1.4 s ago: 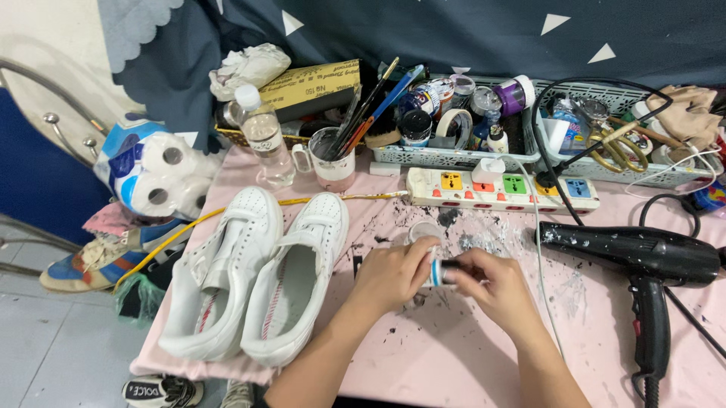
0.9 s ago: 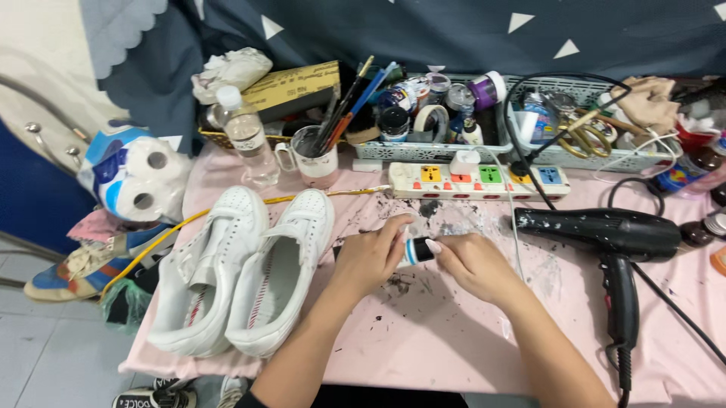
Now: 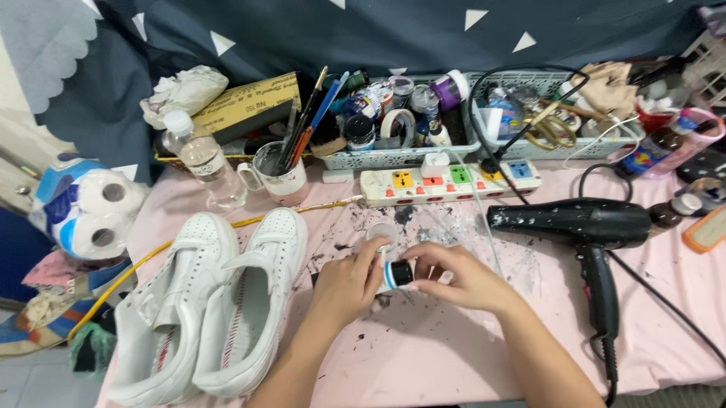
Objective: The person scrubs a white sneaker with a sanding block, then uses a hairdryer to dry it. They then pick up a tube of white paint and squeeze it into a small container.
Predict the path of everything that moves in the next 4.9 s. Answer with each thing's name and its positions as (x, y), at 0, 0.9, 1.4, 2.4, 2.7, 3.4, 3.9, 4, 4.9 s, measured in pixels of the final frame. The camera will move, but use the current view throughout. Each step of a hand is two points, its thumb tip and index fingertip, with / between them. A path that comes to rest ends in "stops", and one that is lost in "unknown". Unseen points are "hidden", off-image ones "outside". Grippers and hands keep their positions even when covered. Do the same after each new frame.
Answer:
white paint tube with black cap: (388, 277) (400, 266) (480, 109) (440, 105) stops
small white labelled bottle: (438, 136) (438, 136) (438, 136) (438, 136) (436, 137) (363, 250) (395, 290) (401, 296) (409, 298)
left hand: (379, 262)/(384, 241) (386, 264)/(385, 238) (403, 271)/(358, 218) (394, 269)/(365, 222) (390, 265)/(364, 223) (383, 265)/(368, 232) (414, 307)/(405, 283) (416, 317)/(413, 305) (425, 317)/(415, 299)
right hand: (413, 284)/(404, 261) (416, 256)/(412, 259) (496, 96)/(511, 87) (426, 90)/(454, 91) (432, 146)/(437, 125) (389, 247)/(396, 239) (410, 258)/(425, 271) (415, 267)/(430, 281) (419, 267)/(434, 287)

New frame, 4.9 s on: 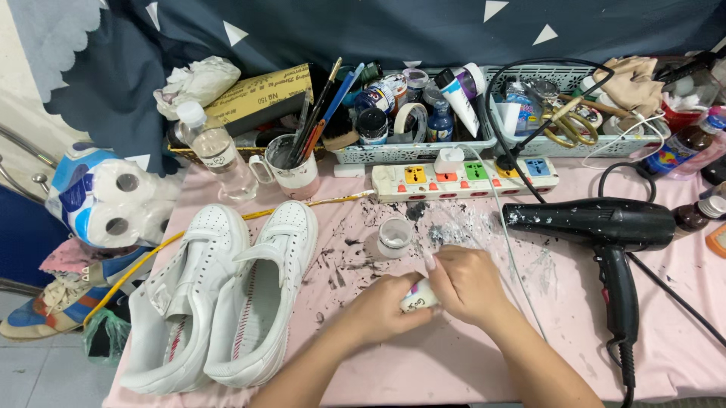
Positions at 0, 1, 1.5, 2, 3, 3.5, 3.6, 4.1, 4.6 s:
small white labelled bottle: (417, 297) (415, 293) (387, 289) (393, 292) (378, 240) (386, 255) (393, 258) (441, 210) (445, 212)
small black bottle cap: hidden hidden (411, 264) (423, 270) (431, 227) (428, 230) (427, 231) (424, 235) hidden
left hand: (433, 316)/(423, 297) (426, 311)/(427, 297) (395, 287)/(404, 301) (413, 292)/(414, 305) (397, 253)/(391, 226) (400, 265)/(397, 240) (404, 271)/(402, 243) (411, 256)/(355, 211) (414, 262)/(394, 220)
right hand: (429, 265)/(444, 286) (430, 275)/(440, 269) (415, 273)/(420, 258) (434, 280)/(425, 261) (428, 240)/(430, 208) (436, 240)/(430, 212) (432, 249)/(416, 228) (465, 210)/(453, 218) (450, 207)/(454, 206)

